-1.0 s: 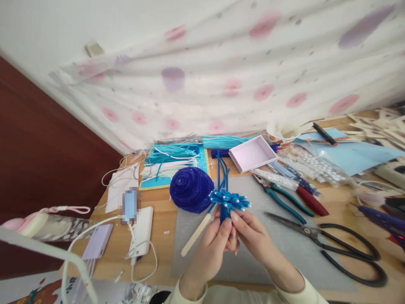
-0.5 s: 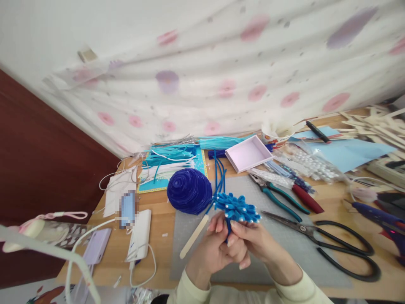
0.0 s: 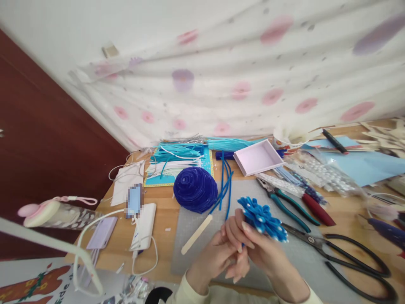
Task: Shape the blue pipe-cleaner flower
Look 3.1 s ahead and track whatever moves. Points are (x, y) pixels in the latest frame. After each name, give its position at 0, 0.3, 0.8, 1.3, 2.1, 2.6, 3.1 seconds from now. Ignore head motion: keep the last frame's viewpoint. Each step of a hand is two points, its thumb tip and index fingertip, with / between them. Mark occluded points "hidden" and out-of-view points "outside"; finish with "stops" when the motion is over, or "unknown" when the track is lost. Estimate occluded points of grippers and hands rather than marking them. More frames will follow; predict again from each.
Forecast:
blue pipe-cleaner flower: (261, 220) (248, 215) (248, 210) (251, 210) (249, 196) (242, 197) (243, 200)
left hand: (236, 240)/(238, 260) (227, 238)/(231, 260) (227, 226)/(240, 251) (234, 230)/(236, 244) (238, 211)/(240, 228) (227, 212)/(238, 221) (231, 215)/(238, 208)
right hand: (239, 222)/(248, 243) (222, 223)/(227, 228) (220, 215)/(228, 221) (224, 211)/(227, 219) (237, 196)/(229, 203) (234, 208)/(234, 216) (234, 211)/(227, 209)

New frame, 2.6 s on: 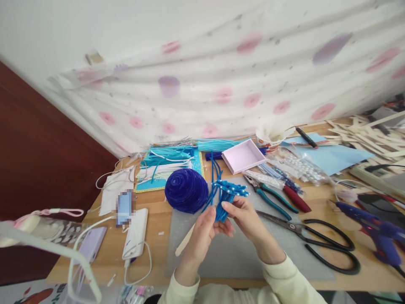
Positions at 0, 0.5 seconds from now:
left hand: (215, 207)/(227, 215) (219, 209)/(227, 204)
right hand: (221, 203)/(223, 211) (221, 205)/(215, 205)

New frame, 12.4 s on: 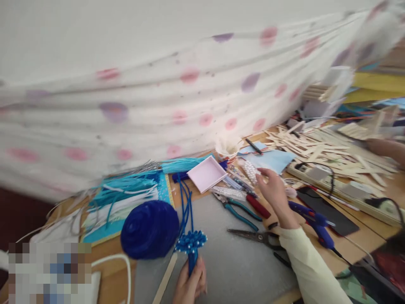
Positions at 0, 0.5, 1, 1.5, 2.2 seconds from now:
blue pipe-cleaner flower: (191, 244) (208, 257) (215, 244) (216, 234) (213, 241)
left hand: (198, 258)/(205, 271) (208, 277)/(216, 287) (37, 290)/(45, 276) (51, 288)/(38, 285) outside/(9, 302)
right hand: (254, 173)/(254, 171) (190, 279)/(187, 272) (204, 257)/(195, 258) (210, 254)/(216, 264) (202, 255)/(201, 256)

